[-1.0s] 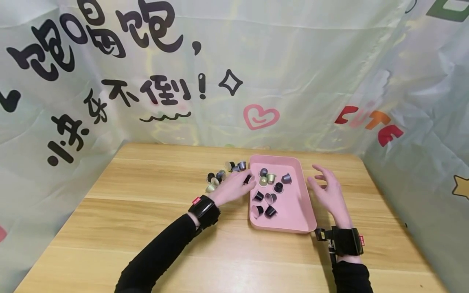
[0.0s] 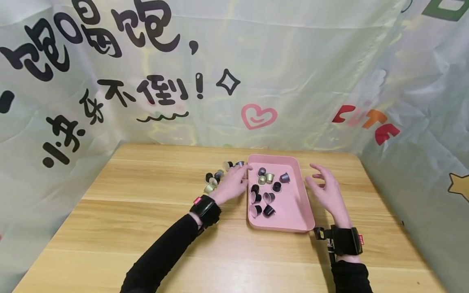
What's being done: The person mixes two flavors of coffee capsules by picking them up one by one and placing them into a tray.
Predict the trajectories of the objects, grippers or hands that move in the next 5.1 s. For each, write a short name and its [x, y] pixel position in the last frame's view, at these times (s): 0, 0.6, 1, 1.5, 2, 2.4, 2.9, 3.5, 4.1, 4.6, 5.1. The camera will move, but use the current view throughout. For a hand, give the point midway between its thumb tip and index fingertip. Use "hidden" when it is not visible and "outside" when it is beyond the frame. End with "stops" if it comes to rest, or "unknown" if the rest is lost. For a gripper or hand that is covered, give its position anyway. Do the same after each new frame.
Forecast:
gold coffee capsule: [209, 189] [209, 189] [209, 189] [212, 189] [211, 193] [213, 193] [227, 192] [248, 199] [266, 205] [288, 191] [288, 191]
left hand: [253, 175] [223, 181] [218, 187] [222, 190] [218, 196] [220, 195] [235, 195] [255, 204] [273, 211] [274, 202] [226, 193]
right hand: [314, 171] [309, 171] [298, 169] [291, 170] [290, 171] [294, 170] [298, 168] [301, 167] [302, 168] [302, 168] [295, 169]

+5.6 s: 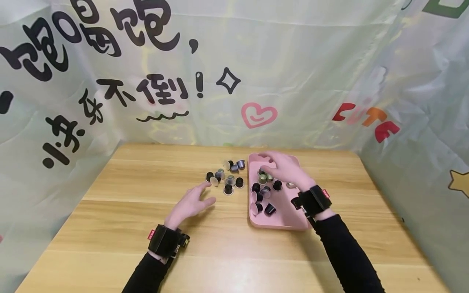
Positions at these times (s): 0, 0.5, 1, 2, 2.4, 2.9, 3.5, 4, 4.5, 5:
blue-gray coffee capsule: [241, 164] [241, 164] [241, 164] [240, 167] [240, 167] [241, 164] [242, 160] [245, 157] [251, 163] [265, 168]
right hand: [264, 161] [249, 157] [245, 160] [246, 168] [246, 168] [246, 165] [246, 163] [246, 163] [251, 167] [260, 170]

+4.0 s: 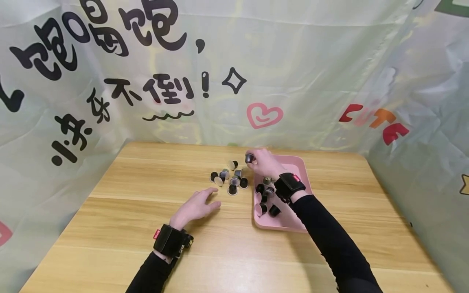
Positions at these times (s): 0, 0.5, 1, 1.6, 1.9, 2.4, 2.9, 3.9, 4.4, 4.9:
blue-gray coffee capsule: [250, 158] [256, 164] [270, 169] [283, 177] [285, 184] [285, 193] [284, 195] stops
right hand: [251, 163] [256, 168] [265, 171] [280, 182] [283, 190] [284, 200] [284, 203] [282, 186] [272, 182] [257, 179]

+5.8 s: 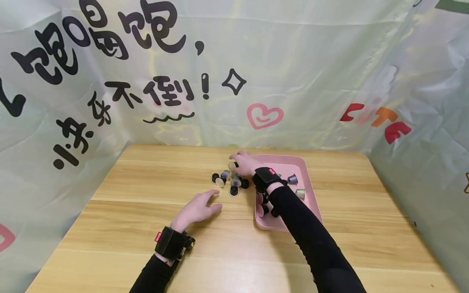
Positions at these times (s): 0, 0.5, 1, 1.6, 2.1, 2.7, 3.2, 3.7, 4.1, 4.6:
black coffee capsule: [234, 165] [231, 166] [232, 167] [233, 166] [232, 159] [233, 160] [237, 173] [247, 175] [256, 176] [267, 180]
right hand: [234, 163] [233, 164] [236, 168] [237, 167] [233, 158] [232, 161] [234, 172] [245, 174] [253, 176] [265, 179]

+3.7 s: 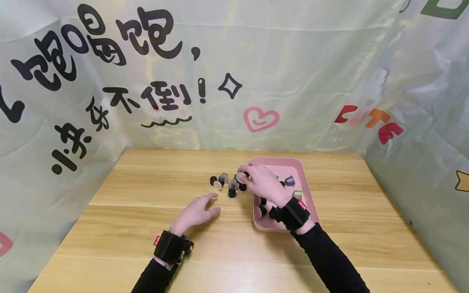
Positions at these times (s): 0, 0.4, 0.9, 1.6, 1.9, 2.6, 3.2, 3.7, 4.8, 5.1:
black coffee capsule: [243, 176] [252, 176] [262, 180] [280, 191] [272, 201] stops
right hand: [242, 176] [250, 177] [261, 181] [279, 191] [284, 189] [287, 187] [295, 182] [305, 175] stops

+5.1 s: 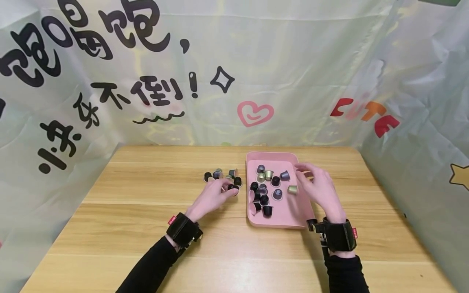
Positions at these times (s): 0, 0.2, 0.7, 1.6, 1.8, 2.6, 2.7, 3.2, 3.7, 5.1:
black coffee capsule: [232, 188] [240, 188] [255, 189] [261, 190] [285, 216] [285, 216] [285, 216] [285, 216] hidden hidden
left hand: [240, 190] [247, 190] [262, 192] [266, 186] [263, 184] [223, 182] [220, 181] [214, 180] [212, 178] [211, 178]
right hand: [301, 169] [301, 169] [302, 169] [301, 170] [301, 170] [297, 171] [295, 172] [283, 175] [272, 170] [240, 165]

